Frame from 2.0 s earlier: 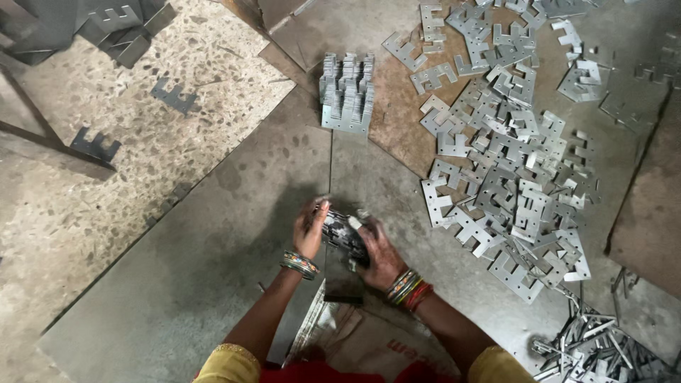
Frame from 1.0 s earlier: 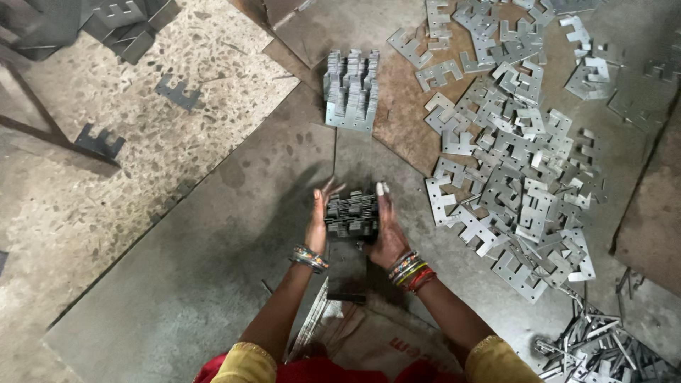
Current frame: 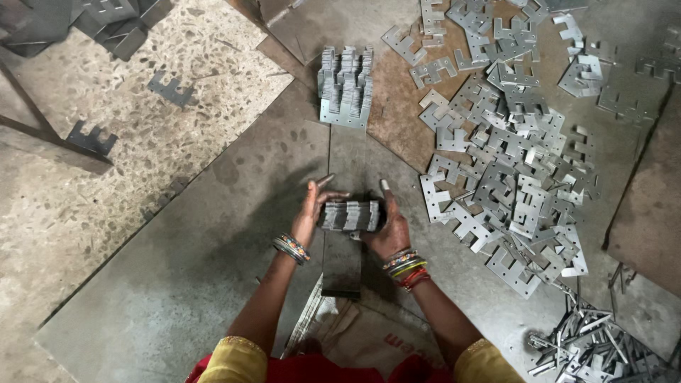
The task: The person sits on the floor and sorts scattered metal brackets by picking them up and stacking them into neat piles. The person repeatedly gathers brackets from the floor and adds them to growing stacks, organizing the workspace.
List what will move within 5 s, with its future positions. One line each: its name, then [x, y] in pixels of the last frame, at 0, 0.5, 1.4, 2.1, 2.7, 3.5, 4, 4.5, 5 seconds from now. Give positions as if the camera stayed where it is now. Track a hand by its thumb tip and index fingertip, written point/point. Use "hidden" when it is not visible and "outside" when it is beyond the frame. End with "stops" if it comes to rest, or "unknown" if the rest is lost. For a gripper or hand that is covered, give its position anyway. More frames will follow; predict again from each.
stack of E-shaped metal brackets: [350, 216] [357, 214] [347, 120] [386, 127] stops
left hand: [309, 184]/[334, 178] [359, 234]/[357, 198] [345, 151]/[348, 106] [443, 221]/[448, 211] [471, 203]/[438, 182] [442, 197]/[455, 197] [446, 213]/[453, 208] [451, 240]/[447, 226] [446, 242]/[443, 228]
right hand: [353, 236]/[382, 187] [366, 236]/[387, 191] [439, 240]/[444, 213] [585, 276]/[587, 267] [556, 230]/[560, 221] [564, 237]/[554, 219] [584, 248]/[582, 230] [523, 264]/[531, 240] [501, 234]/[483, 203]

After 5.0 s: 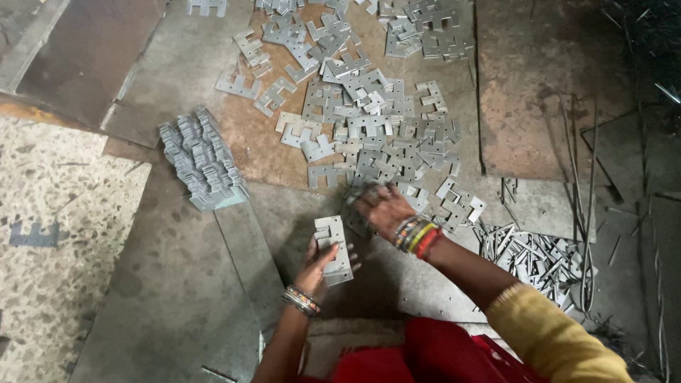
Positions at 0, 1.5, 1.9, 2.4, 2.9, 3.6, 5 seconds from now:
stack of E-shaped metal brackets: [333, 250] [368, 265] [367, 263] [357, 267] [363, 272] stops
left hand: [334, 248]/[331, 232] [352, 236]/[373, 242] [344, 234]/[372, 240] [342, 240]/[367, 249] [355, 251]/[370, 252] [370, 263]/[365, 253] [340, 245]/[371, 254]
right hand: [375, 217]/[348, 197] [464, 202]/[473, 180] [419, 236]/[420, 223] [431, 245]/[435, 229] [425, 250]/[437, 239] [422, 241]/[421, 219] [426, 252]/[425, 241]

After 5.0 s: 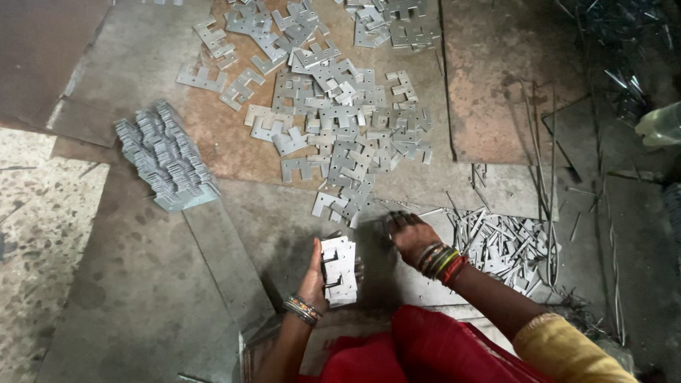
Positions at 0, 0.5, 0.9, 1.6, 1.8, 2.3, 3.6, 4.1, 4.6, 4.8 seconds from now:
stack of E-shaped metal brackets: [339, 270] [336, 271] [335, 273] [333, 270] [324, 268] [316, 269] [306, 264] [308, 265] [318, 265] [317, 265]
left hand: [315, 241]/[347, 248] [310, 242]/[343, 247] [310, 244]/[337, 241] [302, 245]/[336, 251] [293, 238]/[333, 243] [283, 240]/[325, 241] [267, 239]/[313, 242] [277, 240]/[313, 241] [286, 237]/[324, 243] [289, 240]/[321, 239]
right hand: [401, 243]/[400, 232] [404, 252]/[397, 230] [400, 248]/[395, 228] [380, 239]/[357, 223] [373, 232]/[351, 199] [421, 238]/[408, 224] [384, 207]/[377, 189] [364, 204]/[345, 191] [379, 232]/[360, 214] [379, 230]/[364, 214]

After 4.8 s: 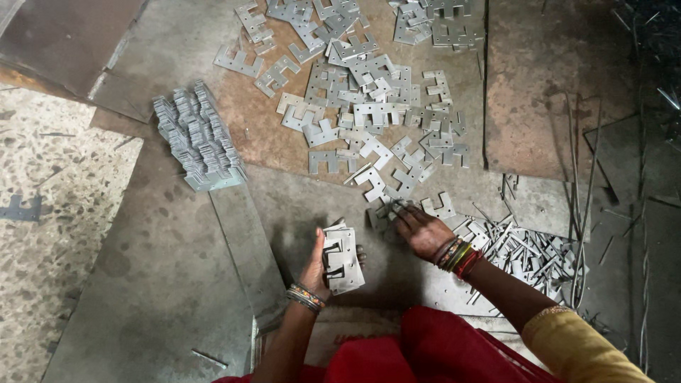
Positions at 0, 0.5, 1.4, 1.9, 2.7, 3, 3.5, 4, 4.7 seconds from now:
stack of E-shaped metal brackets: [343, 259] [336, 256] [338, 261] [339, 262] [332, 264] [332, 264] [340, 264] [323, 263] [329, 256]
left hand: [317, 231]/[348, 233] [320, 239]/[337, 232] [318, 237]/[345, 240] [324, 242]/[347, 244] [324, 246]/[340, 246] [327, 248]/[342, 249] [316, 241]/[338, 243] [294, 239]/[326, 238] [296, 232]/[334, 231]
right hand: [408, 230]/[394, 213] [408, 189]/[389, 168] [428, 217]/[415, 205] [398, 224]/[374, 216] [399, 221]/[388, 213] [404, 220]/[388, 217] [393, 224]/[384, 213] [362, 220]/[351, 217] [452, 255]/[440, 241]

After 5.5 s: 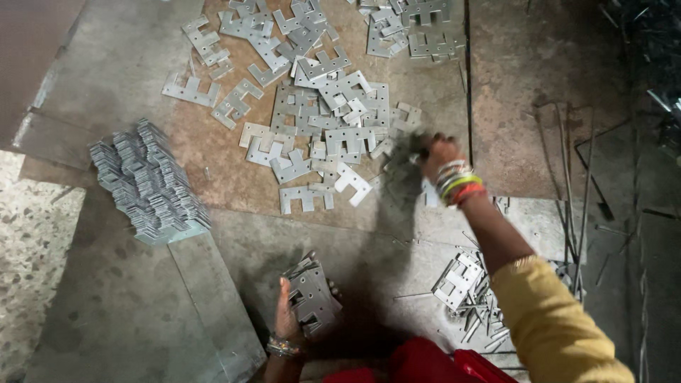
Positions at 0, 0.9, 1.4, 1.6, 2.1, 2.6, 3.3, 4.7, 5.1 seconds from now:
stack of E-shaped metal brackets: [312, 296] [306, 303] [307, 308] [307, 310] [305, 310] [306, 309] [312, 306] [320, 300] [316, 303]
left hand: [280, 278]/[317, 274] [292, 295]/[312, 277] [292, 288]/[321, 287] [291, 290]/[317, 288] [282, 287]/[316, 289] [277, 289]/[311, 284] [271, 289]/[305, 276] [283, 283]/[313, 280] [274, 290]/[307, 282]
right hand: [415, 160]/[421, 139] [371, 210]/[378, 192] [374, 251]/[358, 232] [361, 262]/[348, 247] [369, 253]/[365, 222] [362, 263]/[352, 259] [345, 261]/[336, 239] [374, 277]/[386, 244] [364, 288]/[357, 264]

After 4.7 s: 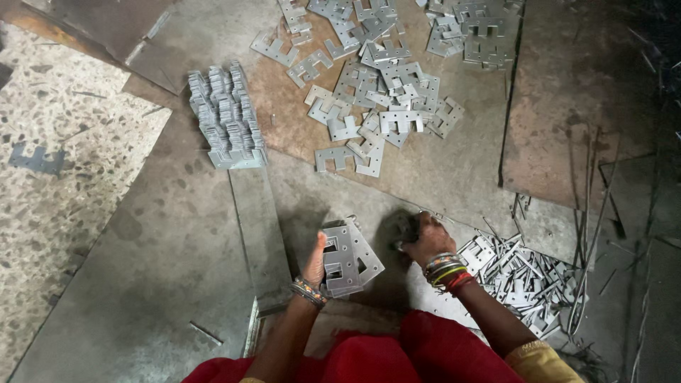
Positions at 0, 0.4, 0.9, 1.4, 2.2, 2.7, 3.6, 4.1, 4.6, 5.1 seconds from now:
stack of E-shaped metal brackets: [348, 256] [344, 258] [344, 255] [390, 252] [372, 250] [372, 239] [378, 256] [325, 213] [237, 180] [235, 166]
left hand: [319, 233]/[344, 239] [310, 237]/[337, 240] [342, 249]/[350, 247] [383, 248]/[385, 236] [374, 269]/[353, 212] [340, 219]/[348, 199] [359, 266]/[367, 235] [339, 222]/[324, 214] [254, 205]/[241, 168] [252, 186]/[173, 138]
right hand: [402, 245]/[418, 218] [398, 243]/[398, 218] [443, 271]/[438, 251] [385, 274]/[403, 222] [383, 268]/[393, 219] [375, 265]/[399, 212] [379, 272]/[395, 224] [398, 270]/[410, 235] [391, 267]/[400, 235] [383, 261]/[390, 226]

